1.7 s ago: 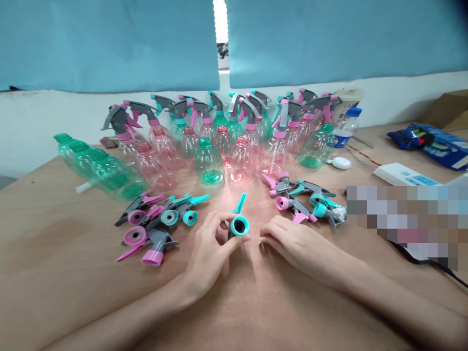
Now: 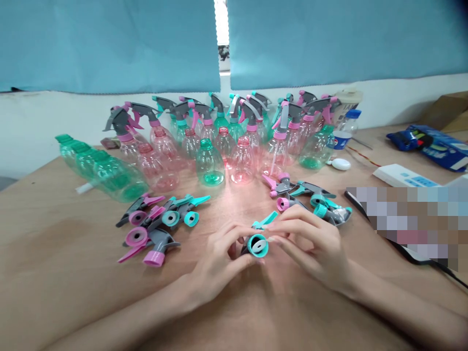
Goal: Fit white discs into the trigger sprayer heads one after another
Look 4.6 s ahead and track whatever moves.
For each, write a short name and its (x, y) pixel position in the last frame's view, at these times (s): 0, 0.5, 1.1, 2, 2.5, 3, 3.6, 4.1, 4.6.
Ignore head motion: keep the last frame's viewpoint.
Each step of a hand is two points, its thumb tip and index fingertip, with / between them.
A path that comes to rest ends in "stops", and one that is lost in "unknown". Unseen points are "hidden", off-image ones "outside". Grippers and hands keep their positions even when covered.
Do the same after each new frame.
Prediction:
teal and grey trigger sprayer head: (254, 239) (254, 239) (253, 242) (249, 239) (250, 242) (247, 237) (135, 213) (145, 228) (148, 220)
pink and grey trigger sprayer head: (289, 204) (289, 204) (289, 204) (289, 204) (289, 204) (289, 204) (289, 204) (289, 204) (298, 211)
small white disc: (258, 246) (257, 246) (258, 250) (254, 245) (256, 249) (253, 242) (139, 215) (145, 228) (146, 221)
left hand: (262, 261)/(263, 240) (261, 258)/(261, 242) (260, 259)/(263, 241) (257, 253)/(255, 240) (256, 254)/(256, 244) (253, 251)/(256, 234) (142, 228)/(140, 205) (160, 239)/(155, 209) (268, 207)/(273, 205)
right hand: (275, 242)/(265, 235) (268, 250)/(261, 245) (269, 251)/(260, 247) (262, 260)/(263, 248) (257, 286)/(250, 244) (267, 289)/(255, 249) (270, 254)/(264, 242) (265, 251)/(264, 243) (287, 215)/(286, 221)

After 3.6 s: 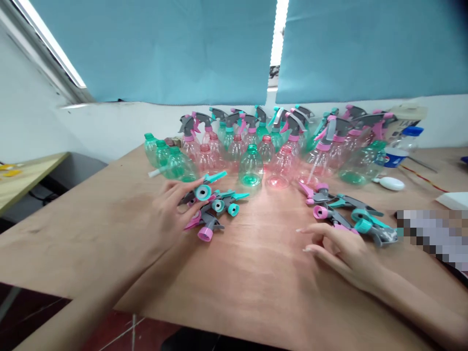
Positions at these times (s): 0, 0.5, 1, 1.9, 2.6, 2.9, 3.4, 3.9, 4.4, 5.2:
teal and grey trigger sprayer head: (201, 191) (202, 205) (204, 199) stops
pink and grey trigger sprayer head: (316, 193) (316, 193) (316, 193) (291, 201) (281, 226) (280, 229) (274, 221) (286, 232) stops
pink and grey trigger sprayer head: (330, 216) (330, 216) (327, 212) (310, 214) (309, 212) (318, 209) (321, 201) (329, 197) stops
small white disc: (203, 193) (202, 205) (203, 200) stops
small white disc: hidden hidden hidden hidden hidden hidden (283, 219) (296, 232) stops
left hand: (207, 202)/(208, 184) (214, 215)/(212, 192) (308, 206)/(312, 206) (324, 233)/(315, 199) (298, 237)/(284, 239) (297, 245)/(300, 225) (289, 227)/(285, 217) (297, 241)/(298, 228) stops
right hand: (310, 244)/(303, 235) (303, 244)/(300, 238) (331, 212)/(328, 219) (313, 217)/(310, 205) (317, 215)/(305, 209) (324, 208)/(328, 187) (327, 203)/(332, 194) (333, 200)/(335, 186) (303, 242)/(300, 230) (297, 244)/(296, 230)

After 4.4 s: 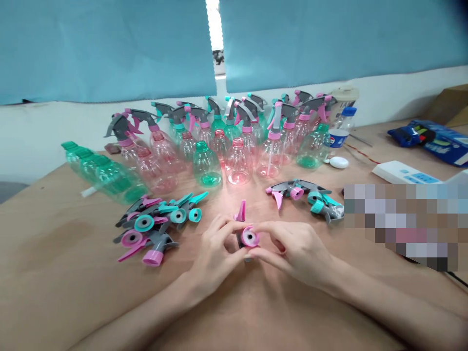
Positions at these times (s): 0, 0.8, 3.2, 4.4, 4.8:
pink and grey trigger sprayer head: (247, 235) (247, 236) (246, 231) (252, 236) (263, 256)
left hand: (255, 246)/(253, 231) (254, 246)/(252, 233) (252, 242)/(253, 231) (259, 256)/(256, 248) (271, 282)/(272, 270)
right hand: (252, 254)/(253, 237) (251, 254)/(250, 236) (277, 255)/(278, 257) (248, 264)/(247, 246) (272, 267)/(253, 276)

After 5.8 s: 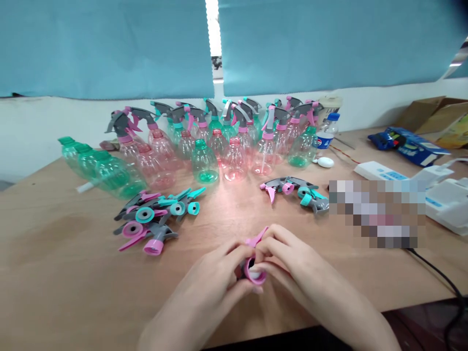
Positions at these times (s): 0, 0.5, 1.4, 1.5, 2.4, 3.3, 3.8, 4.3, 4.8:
pink and grey trigger sprayer head: (253, 263) (258, 251) (249, 229) (250, 229) (254, 225) (249, 226) (253, 235) (253, 234) (261, 239)
small white disc: (255, 273) (278, 237) (259, 232) (259, 231) (262, 232) (259, 236) (263, 245) (265, 247) (266, 253)
left hand: (258, 280)/(263, 275) (268, 264)/(266, 244) (253, 246)/(258, 222) (255, 246)/(258, 222) (254, 245)/(263, 220) (251, 247)/(262, 222) (258, 254)/(266, 227) (259, 254)/(269, 228) (267, 259)/(276, 232)
right hand: (263, 259)/(259, 271) (287, 239)/(287, 235) (271, 245)/(256, 236) (269, 246)/(256, 235) (266, 245)/(266, 249) (259, 265)/(269, 258) (280, 253)/(273, 258) (275, 242)/(274, 254) (279, 256)/(273, 262)

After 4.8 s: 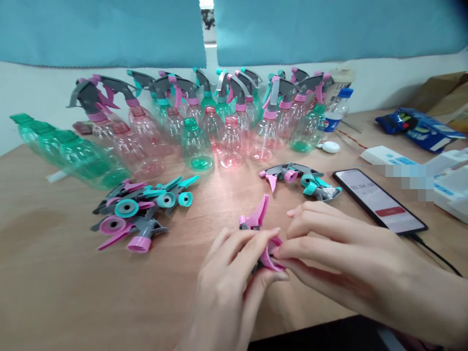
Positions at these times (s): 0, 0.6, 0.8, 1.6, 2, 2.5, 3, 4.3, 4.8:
pink and grey trigger sprayer head: (262, 239) (258, 253) (260, 258) (243, 257) (234, 258) hidden hidden hidden (135, 210)
small white disc: (269, 257) (270, 266) (268, 267) (257, 270) (254, 268) (257, 276) (261, 294) (247, 279) (153, 211)
left hand: (269, 262)/(281, 232) (264, 275)/(277, 240) (262, 284)/(280, 252) (258, 275)/(267, 237) (255, 279)/(253, 244) (266, 298)/(256, 252) (267, 313)/(268, 260) (253, 301)/(256, 254) (152, 223)/(155, 195)
right hand: (287, 264)/(278, 270) (289, 273)/(279, 281) (279, 277)/(293, 293) (277, 263)/(293, 280) (265, 269)/(261, 275) (282, 297)/(279, 287) outside/(260, 300) unknown

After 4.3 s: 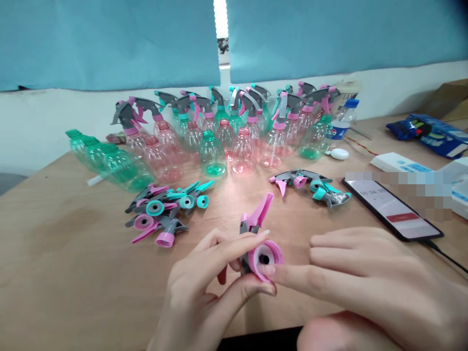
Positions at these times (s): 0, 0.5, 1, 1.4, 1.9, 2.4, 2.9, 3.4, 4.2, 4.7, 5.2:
pink and grey trigger sprayer head: (258, 249) (176, 204) (171, 194) stops
pink and grey trigger sprayer head: (288, 179) (288, 179) (288, 179) (288, 179) (282, 181) (263, 220) (242, 218) (240, 218) (243, 218) (248, 225) (248, 225)
small white disc: (265, 259) (183, 208) hidden hidden hidden hidden hidden hidden hidden hidden hidden
left hand: (270, 277)/(272, 240) (183, 217)/(184, 194) (190, 209)/(190, 190) (194, 224)/(194, 201) (247, 232)/(253, 212) (255, 224)/(257, 207) (245, 218)/(246, 205) (245, 220)/(245, 208) (248, 219)/(248, 205) (250, 227)/(255, 213) (250, 227)/(255, 213)
right hand: (303, 335)/(273, 282) (284, 247)/(272, 246) (305, 223)/(296, 226) (312, 196)/(304, 182) (289, 186)/(286, 180) (269, 225)/(260, 203) (262, 222)/(259, 214) (251, 246)/(242, 212) (258, 217)/(249, 213) (262, 222)/(254, 222) (263, 220)/(252, 218)

